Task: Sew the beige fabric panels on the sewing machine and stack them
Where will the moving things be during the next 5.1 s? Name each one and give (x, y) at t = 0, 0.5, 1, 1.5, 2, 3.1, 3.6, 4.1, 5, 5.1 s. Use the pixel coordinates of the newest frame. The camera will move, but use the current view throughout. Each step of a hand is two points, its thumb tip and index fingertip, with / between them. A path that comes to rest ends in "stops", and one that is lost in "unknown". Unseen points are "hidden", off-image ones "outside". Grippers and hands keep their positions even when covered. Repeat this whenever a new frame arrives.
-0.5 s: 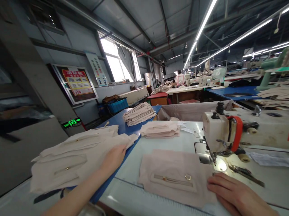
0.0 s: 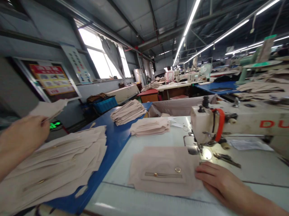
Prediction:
beige fabric panel with zipper: (163, 172) (161, 168) (164, 155) (164, 152) (165, 151) (160, 161) (160, 161) (161, 160) (164, 157) (165, 157)
small white label: hidden hidden hidden hidden hidden (193, 164) (198, 160) (200, 161) (199, 158) (200, 158)
right hand: (202, 180)/(194, 180) (203, 176)/(196, 175) (246, 154)/(238, 154) (255, 143)/(252, 147) (253, 141)/(252, 145) (205, 157)/(198, 154) (194, 156)/(195, 154) (208, 168)/(203, 167) (207, 175)/(203, 175) (207, 175)/(203, 175)

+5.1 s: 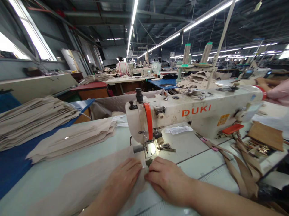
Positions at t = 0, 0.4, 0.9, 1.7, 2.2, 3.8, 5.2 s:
beige fabric panel with zipper: (90, 189) (90, 190) (85, 196) (94, 177) (96, 174) (20, 191) hidden
small white label: (143, 163) (143, 164) (142, 165) (124, 157) (124, 156) hidden hidden
left hand: (136, 168)/(144, 170) (135, 168)/(144, 169) (136, 174)/(144, 170) (143, 163)/(148, 154) (144, 163)/(149, 154) outside unknown
right hand: (150, 181)/(146, 183) (150, 182)/(146, 184) (146, 173)/(149, 171) (150, 159)/(151, 160) (151, 159)/(152, 160) (150, 169)/(148, 174) (150, 173)/(147, 174)

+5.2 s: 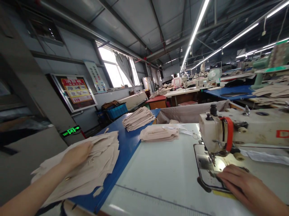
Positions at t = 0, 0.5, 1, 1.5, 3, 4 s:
beige fabric panel with zipper: (93, 150) (154, 170) (169, 177) (175, 162) (172, 165) (172, 166)
left hand: (93, 138)/(91, 147) (152, 183)/(156, 176) (178, 192)/(184, 177) (207, 185)/(201, 163) (212, 173)/(209, 168) (204, 173)/(211, 173)
right hand: (222, 181)/(217, 180) (222, 175)/(219, 180) (221, 174)/(220, 179) (248, 166)/(252, 175) (249, 179)/(251, 186) (205, 163)/(207, 166)

